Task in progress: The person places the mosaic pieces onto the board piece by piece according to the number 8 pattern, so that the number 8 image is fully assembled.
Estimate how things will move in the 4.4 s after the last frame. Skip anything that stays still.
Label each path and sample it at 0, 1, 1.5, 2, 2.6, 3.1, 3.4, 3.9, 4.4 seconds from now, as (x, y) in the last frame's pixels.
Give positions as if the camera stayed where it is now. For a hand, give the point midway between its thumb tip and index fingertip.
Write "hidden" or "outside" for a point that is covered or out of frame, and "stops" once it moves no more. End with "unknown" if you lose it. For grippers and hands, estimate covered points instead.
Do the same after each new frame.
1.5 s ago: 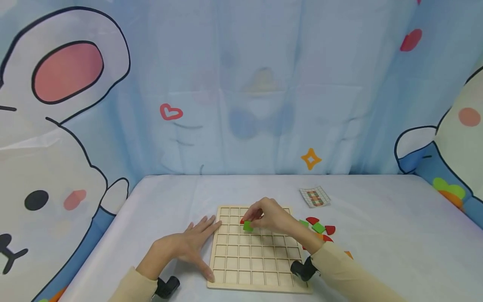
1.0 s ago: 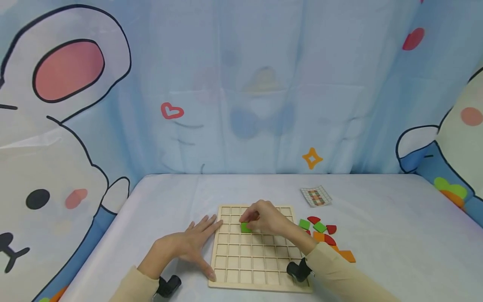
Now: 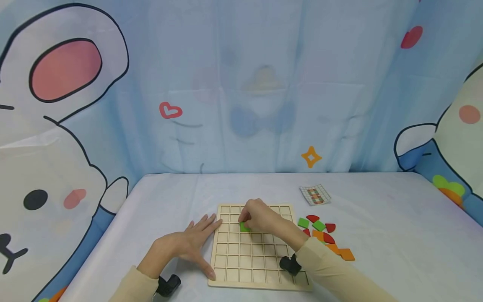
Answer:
green square tile: hidden (320, 246) (320, 246) (320, 246) (319, 245) (320, 246) (321, 246) (310, 235) (274, 226)
right hand: (256, 223) (260, 225) (298, 225) (322, 241) (326, 243) (327, 243) (328, 244) (317, 235) (284, 222)

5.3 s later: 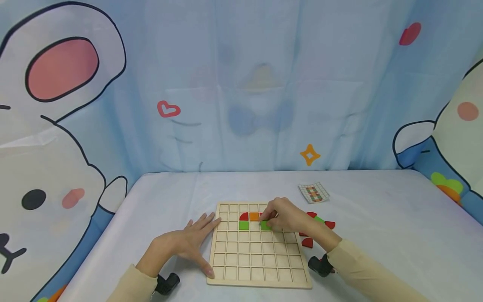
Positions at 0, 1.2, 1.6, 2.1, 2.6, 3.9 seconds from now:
right hand: (275, 222) (275, 224) (275, 225) (279, 226) (314, 250) (331, 266)

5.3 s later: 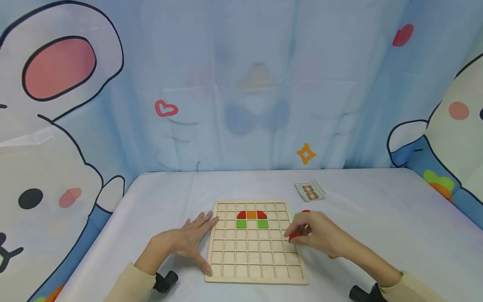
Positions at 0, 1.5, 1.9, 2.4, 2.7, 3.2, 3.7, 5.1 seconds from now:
red quarter-circle tile: (294, 237) (263, 234) stops
right hand: (299, 238) (271, 228) (272, 229) (272, 230) (272, 230) (298, 232) (326, 243) (341, 251)

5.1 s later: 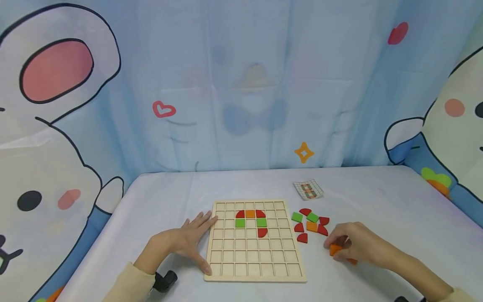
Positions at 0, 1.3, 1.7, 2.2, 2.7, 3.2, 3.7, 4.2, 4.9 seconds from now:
orange square tile: (336, 250) (323, 245) (285, 233) (255, 227) (251, 232) stops
right hand: (339, 249) (327, 243) (291, 231) (263, 223) (259, 228) (260, 227) (259, 228) (262, 228) (278, 224)

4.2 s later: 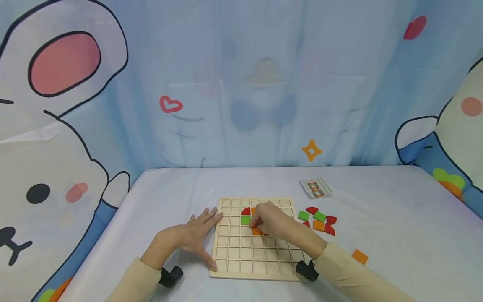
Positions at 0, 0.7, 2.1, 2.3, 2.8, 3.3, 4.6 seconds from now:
red quarter-circle tile: (309, 239) (309, 239) (309, 236) (310, 235) (315, 237) (317, 235) (279, 228)
right hand: (267, 226) (284, 222) (317, 236) (318, 235) (322, 237) (324, 239) (285, 225)

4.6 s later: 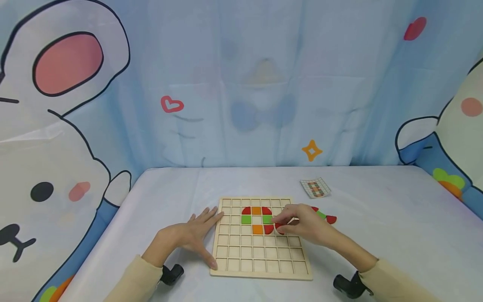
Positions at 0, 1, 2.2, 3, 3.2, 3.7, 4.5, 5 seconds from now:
red quarter-circle tile: (279, 227) (246, 228) stops
right hand: (285, 224) (256, 223) (255, 223) (254, 228) (254, 227) (255, 228) (298, 222) (328, 227)

